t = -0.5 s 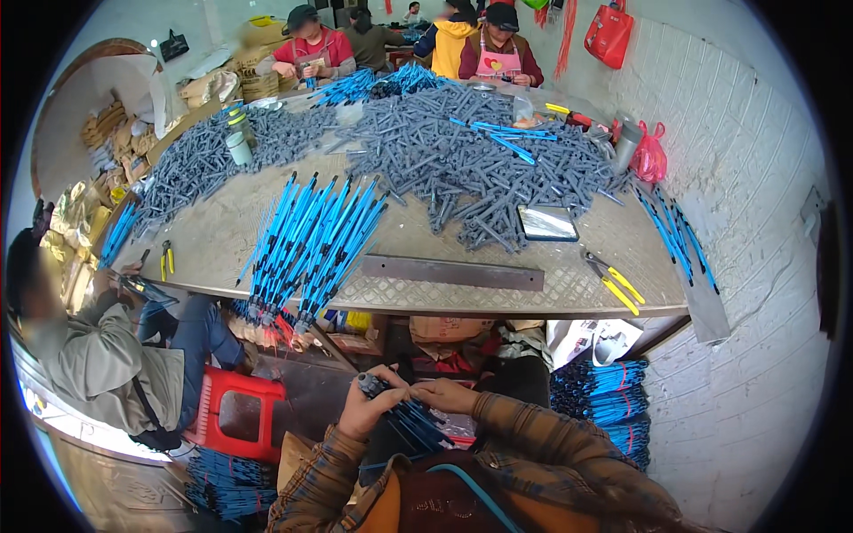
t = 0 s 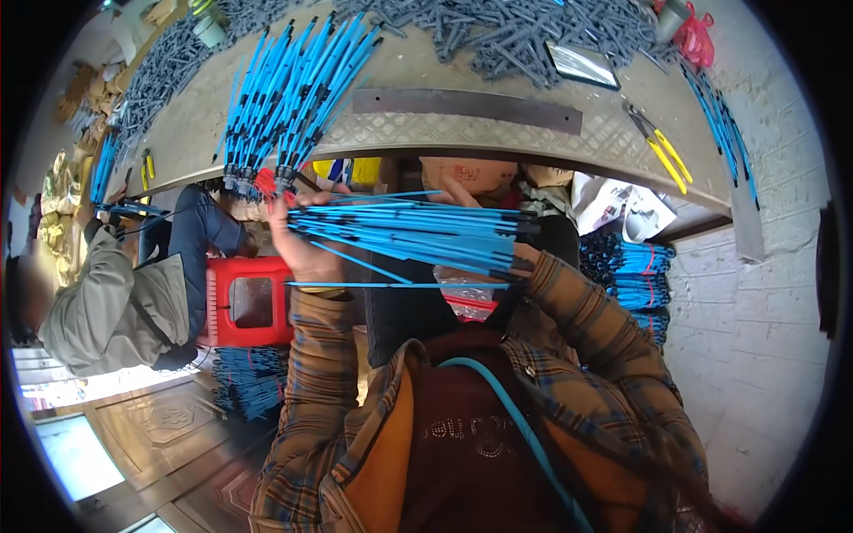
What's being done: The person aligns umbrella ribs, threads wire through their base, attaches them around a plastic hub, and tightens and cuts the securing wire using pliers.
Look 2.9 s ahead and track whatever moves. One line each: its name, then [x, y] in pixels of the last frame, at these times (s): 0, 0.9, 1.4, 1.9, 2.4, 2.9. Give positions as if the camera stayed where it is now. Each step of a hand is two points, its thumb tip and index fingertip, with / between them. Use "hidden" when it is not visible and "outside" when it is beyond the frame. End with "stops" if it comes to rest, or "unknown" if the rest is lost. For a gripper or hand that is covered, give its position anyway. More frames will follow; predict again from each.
bundle of blue umbrella ribs: [413, 236] [432, 304] [437, 311] [456, 308] [463, 297] [468, 295]
left hand: [276, 204]/[295, 206] [408, 273]/[424, 290] [423, 290]/[437, 304] [451, 278]/[463, 290] [461, 253]/[476, 260] [523, 81]/[530, 76]
right hand: [456, 262]/[444, 229] [455, 328]/[438, 291] [513, 322]/[453, 257] [467, 327]/[447, 305] [465, 309]/[455, 299] [470, 309]/[458, 298]

